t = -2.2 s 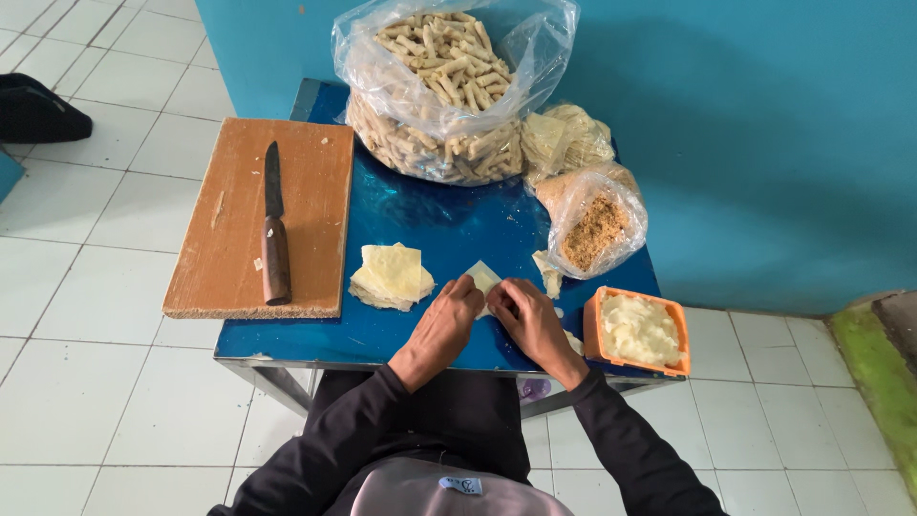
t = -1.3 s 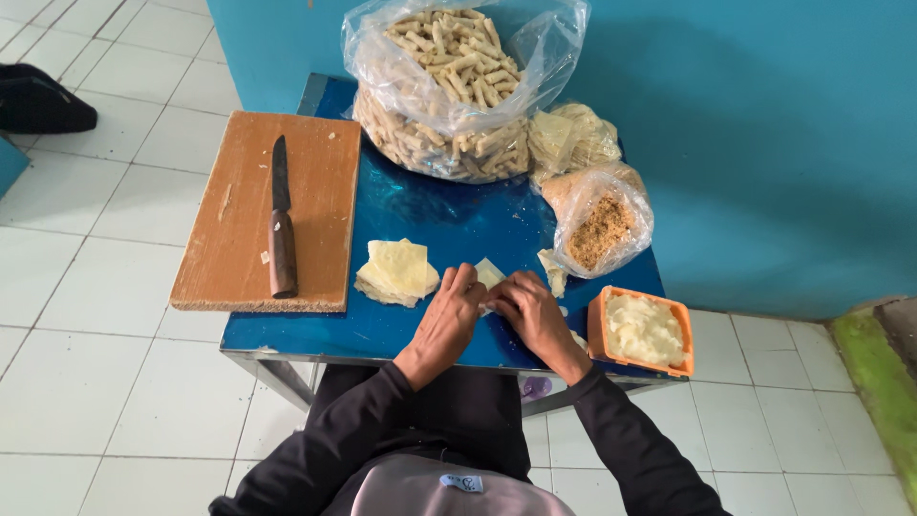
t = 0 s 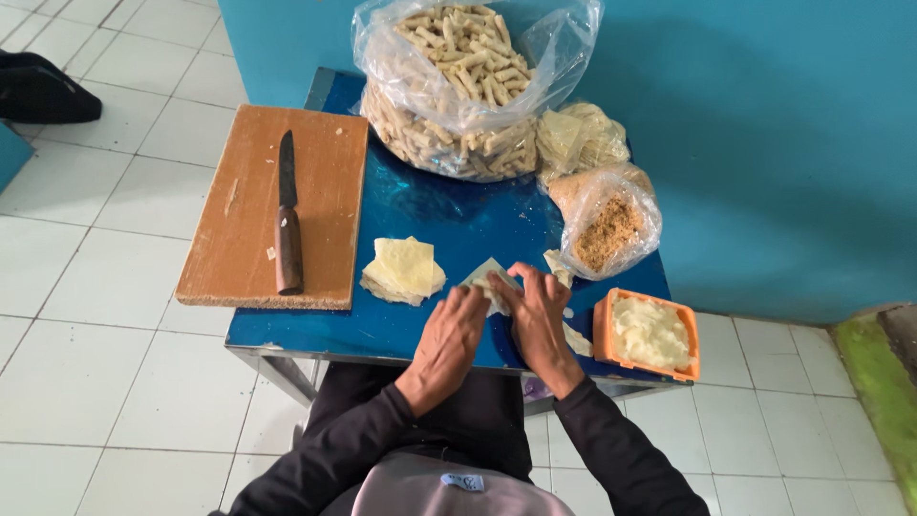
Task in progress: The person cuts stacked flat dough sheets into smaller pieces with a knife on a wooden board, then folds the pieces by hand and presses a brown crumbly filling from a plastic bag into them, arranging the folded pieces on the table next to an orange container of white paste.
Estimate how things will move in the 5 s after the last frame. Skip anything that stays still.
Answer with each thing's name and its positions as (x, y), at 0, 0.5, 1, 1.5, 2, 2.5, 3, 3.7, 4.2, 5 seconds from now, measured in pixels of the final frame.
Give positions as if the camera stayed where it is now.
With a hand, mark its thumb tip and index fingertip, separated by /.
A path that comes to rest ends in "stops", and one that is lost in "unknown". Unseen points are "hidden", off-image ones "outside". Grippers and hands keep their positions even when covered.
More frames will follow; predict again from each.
small pale dough wrapper: (487, 285) (500, 263) (474, 55) hidden hidden hidden hidden hidden hidden hidden
left hand: (468, 331)/(483, 300) (469, 331)/(482, 304) (483, 314)/(493, 301) (469, 302)/(466, 291) (460, 303)/(467, 289) (478, 283)/(477, 273) (482, 309)/(481, 284) (488, 317)/(487, 289) stops
right hand: (517, 294)/(488, 271) (498, 269)/(503, 232) (622, 111)/(617, 103) (591, 238)/(596, 233) (524, 268)/(525, 267) (507, 303)/(490, 289) (528, 317)/(515, 298) (517, 297)/(526, 292) (516, 293)/(525, 285) (510, 306)/(506, 293)

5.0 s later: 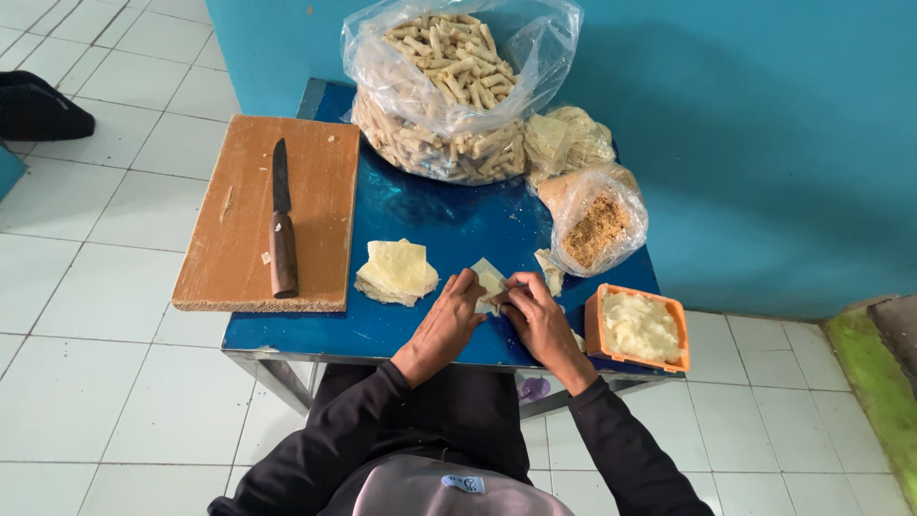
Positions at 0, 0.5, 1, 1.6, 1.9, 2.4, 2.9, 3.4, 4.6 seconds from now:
small pale dough wrapper: (489, 285) (488, 280) (489, 280) (488, 283) (488, 283) (487, 278) (485, 267) (506, 247) hidden
left hand: (484, 319)/(485, 291) (473, 302)/(483, 289) (478, 295)/(475, 291) (476, 286)/(477, 284) (475, 288)/(477, 283) (463, 304)/(475, 284) (459, 318)/(473, 296) (458, 300)/(459, 279) (458, 311)/(453, 275)
right hand: (505, 307)/(500, 294) (499, 283)/(502, 281) (492, 294)/(496, 290) (492, 287)/(493, 283) (490, 289)/(495, 284) (509, 299)/(490, 277) (495, 273)/(486, 234) (516, 240)/(503, 203) (568, 240)/(568, 242)

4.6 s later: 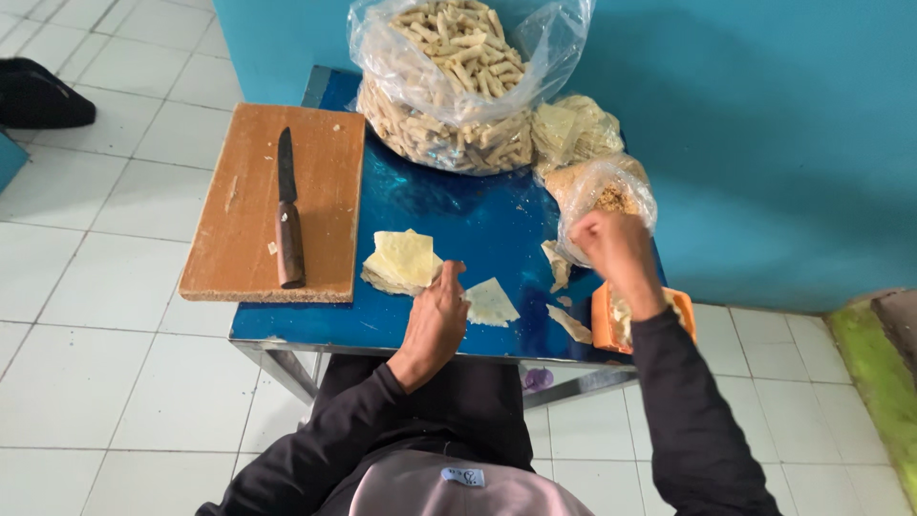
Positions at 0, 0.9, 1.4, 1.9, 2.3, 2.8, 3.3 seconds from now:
left hand: (463, 302)/(459, 267) (479, 325)/(483, 284) (478, 308)/(485, 290) (484, 326)/(488, 305) (481, 294)/(486, 292) (486, 297)/(478, 297) (482, 289)/(479, 291)
right hand: (574, 232)/(574, 234) (548, 336)/(501, 305) (528, 346)/(514, 319) (503, 318)/(500, 301) (498, 303)/(501, 299) (490, 311)/(496, 306) (490, 305)/(496, 298)

